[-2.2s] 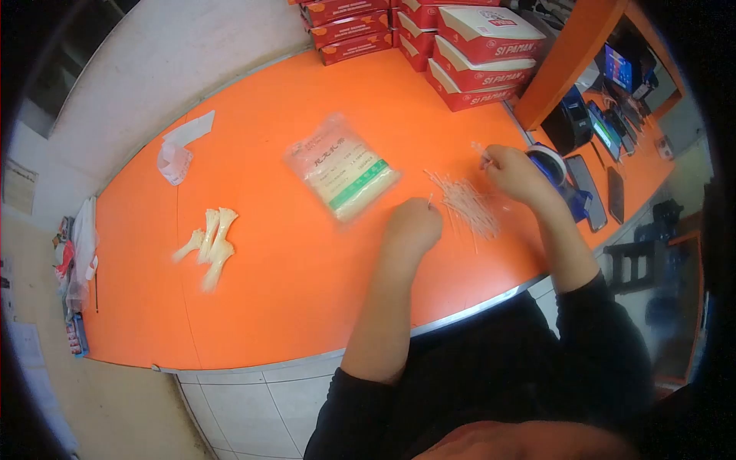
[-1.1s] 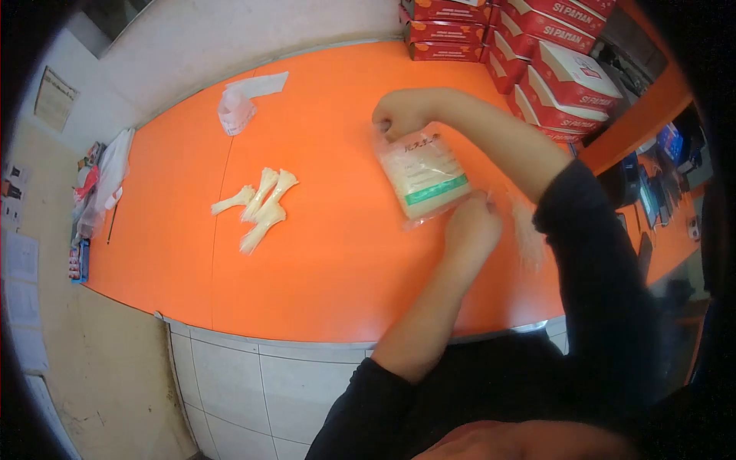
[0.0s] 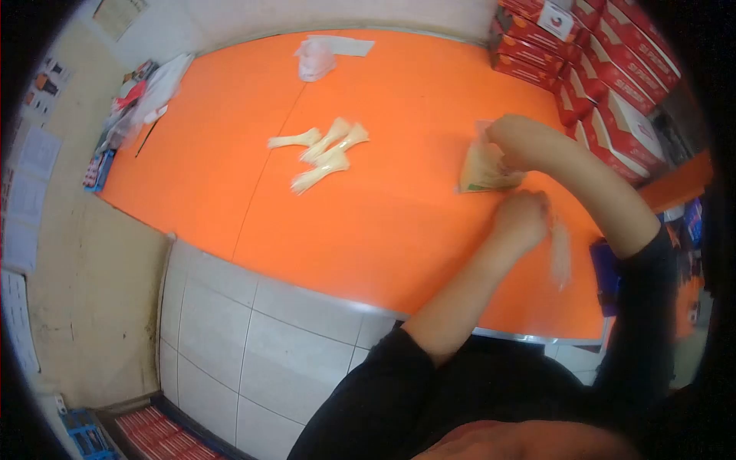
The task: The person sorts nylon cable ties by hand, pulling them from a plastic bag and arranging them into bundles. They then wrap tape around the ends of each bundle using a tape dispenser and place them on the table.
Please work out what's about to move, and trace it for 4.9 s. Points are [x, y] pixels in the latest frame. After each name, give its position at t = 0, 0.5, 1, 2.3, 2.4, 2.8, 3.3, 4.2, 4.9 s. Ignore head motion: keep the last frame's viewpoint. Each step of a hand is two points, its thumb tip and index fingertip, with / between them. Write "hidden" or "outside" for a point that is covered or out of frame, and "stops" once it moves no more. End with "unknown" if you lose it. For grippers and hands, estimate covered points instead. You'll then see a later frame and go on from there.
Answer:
clear plastic bag of cable ties with green stripe: [485, 168] [484, 175] [481, 174] [530, 159] [532, 160] [531, 156] [521, 156] [517, 144] [502, 135]
thick untaped bunch of white cable ties: hidden hidden hidden [534, 139] [535, 138] [546, 123] [561, 110] [611, 64] [599, 110]
left hand: [542, 209]/[540, 208] [554, 229]/[563, 223] [545, 215]/[551, 204] [514, 163]/[503, 159] [516, 162]/[507, 158] [510, 157]/[505, 161] [504, 158]/[501, 159] [501, 156]/[495, 146] [529, 160]/[536, 165]
right hand: [505, 157]/[495, 145] [502, 172]/[499, 155] [499, 170]/[498, 156] [544, 154]/[534, 133] [542, 159]/[534, 139] [545, 145]/[536, 132] [542, 96]/[545, 108] [613, 16]/[612, 35] [598, 65]/[592, 94]

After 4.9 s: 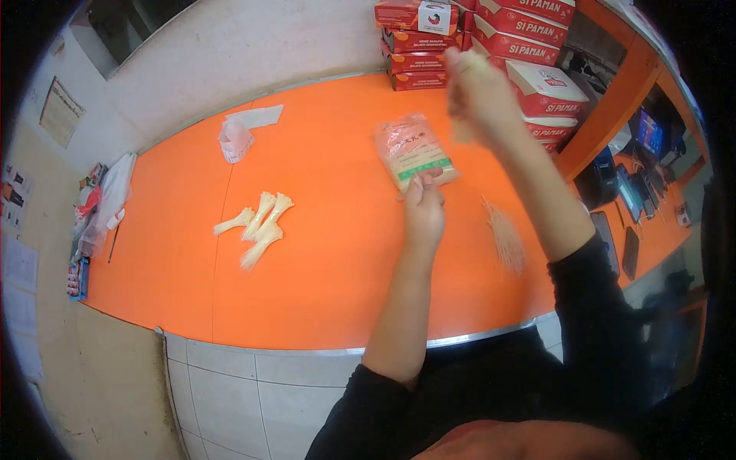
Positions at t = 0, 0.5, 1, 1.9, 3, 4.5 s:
thick untaped bunch of white cable ties: [466, 98] [447, 164] [462, 177] [413, 193] [464, 203] [493, 209]
left hand: [428, 173]/[440, 173] [426, 175]/[449, 167] [474, 194]/[475, 199] [405, 172]/[413, 171] [487, 204]/[480, 199] [506, 207]/[505, 208]
right hand: [447, 54]/[454, 85] [428, 147]/[424, 166] [449, 167]/[441, 177] [486, 151]/[460, 155] [514, 204]/[519, 166] [519, 188]/[513, 185]

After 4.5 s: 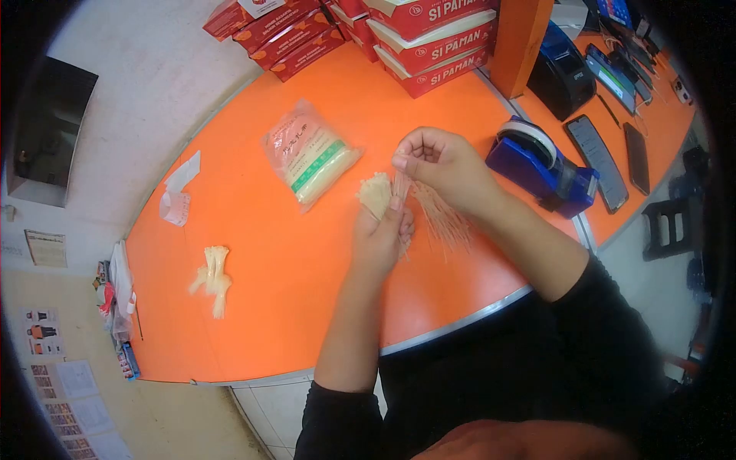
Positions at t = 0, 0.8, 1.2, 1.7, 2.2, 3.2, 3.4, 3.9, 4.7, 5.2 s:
thick untaped bunch of white cable ties: [377, 201] [366, 202] [368, 201] [381, 202] [380, 202] [380, 203] [378, 200] [401, 206] [400, 207] [394, 207]
left hand: [394, 192]/[399, 189] [389, 191]/[390, 189] [390, 192]/[391, 194] [406, 198]/[406, 200] [404, 197]/[403, 200] [394, 203]/[394, 209] [396, 199]/[395, 206] [422, 209]/[423, 208] [417, 204]/[425, 207] [408, 202]/[421, 213]
right hand: [397, 162]/[394, 156] [387, 179]/[386, 179] [415, 135]/[405, 142] [401, 155]/[394, 164] [468, 91]/[455, 101] [456, 165]/[458, 163] [449, 180]/[451, 178] [403, 177]/[403, 170] [412, 149]/[415, 150] [402, 164]/[400, 159]

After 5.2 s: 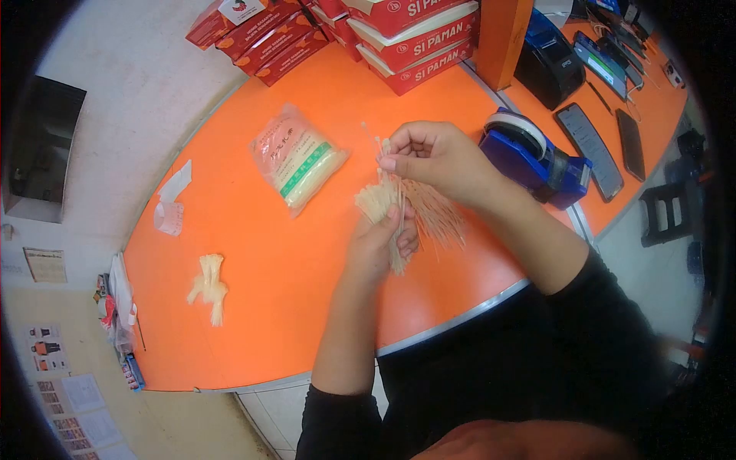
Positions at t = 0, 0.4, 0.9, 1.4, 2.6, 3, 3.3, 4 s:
right hand: [384, 164]/[383, 159] [385, 159]/[385, 159] [387, 156]/[385, 157] [406, 125]/[400, 127] [436, 96]/[416, 104] [391, 158]/[394, 158] [391, 142]/[389, 145] [393, 160]/[395, 164]

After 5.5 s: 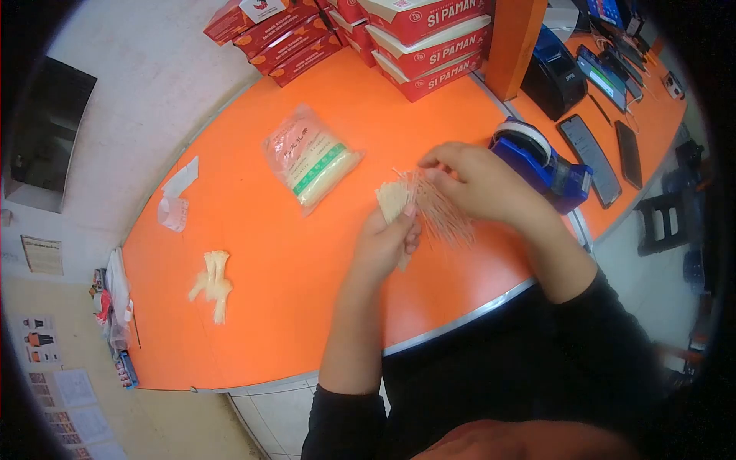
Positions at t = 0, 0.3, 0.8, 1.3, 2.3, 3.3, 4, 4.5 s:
thick untaped bunch of white cable ties: [393, 205] [399, 205] [399, 206] [401, 206] [401, 206] [412, 209] [388, 201] [394, 202]
left hand: [411, 202]/[415, 212] [419, 204]/[423, 213] [416, 200]/[425, 207] [419, 202]/[427, 210] [419, 203]/[427, 211] [428, 208]/[435, 217] [407, 198]/[413, 205] [410, 201]/[419, 209]
right hand: [444, 178]/[439, 170] [415, 190]/[413, 186] [424, 195]/[421, 191] [424, 196]/[421, 192] [429, 176]/[405, 143] [428, 188]/[425, 182] [475, 127]/[468, 132] [443, 169]/[431, 152]

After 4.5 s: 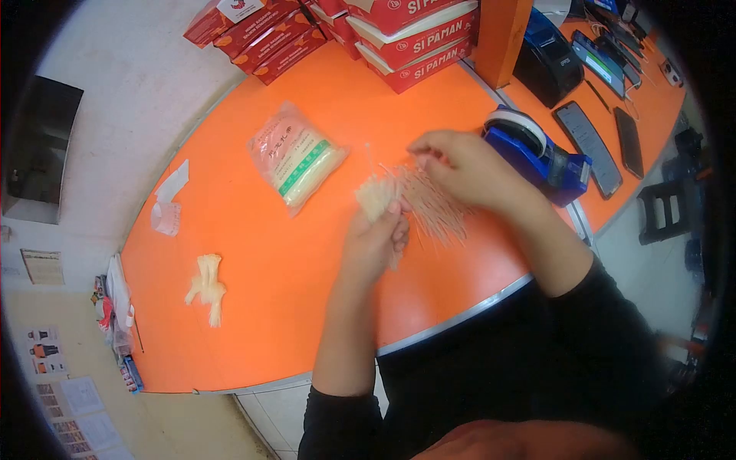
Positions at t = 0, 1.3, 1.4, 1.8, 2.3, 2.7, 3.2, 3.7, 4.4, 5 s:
thick untaped bunch of white cable ties: [377, 201] [392, 206] [392, 206] [393, 206] [397, 207] [400, 206] [385, 203] [398, 209] stops
left hand: [394, 199]/[403, 207] [404, 201]/[420, 209] [405, 201]/[420, 207] [403, 199]/[420, 206] [409, 204]/[419, 204] [411, 204]/[423, 207] [395, 199]/[408, 204] [411, 209]/[422, 210] [406, 203]/[420, 209] [408, 203]/[422, 211]
right hand: [428, 163]/[416, 146] [408, 183]/[404, 177] [405, 179]/[406, 177] [406, 178]/[406, 175] [404, 179]/[403, 181] [437, 127]/[430, 132] [418, 160]/[421, 153] [413, 181]/[411, 177] [416, 163]/[412, 160] [415, 162]/[412, 161]

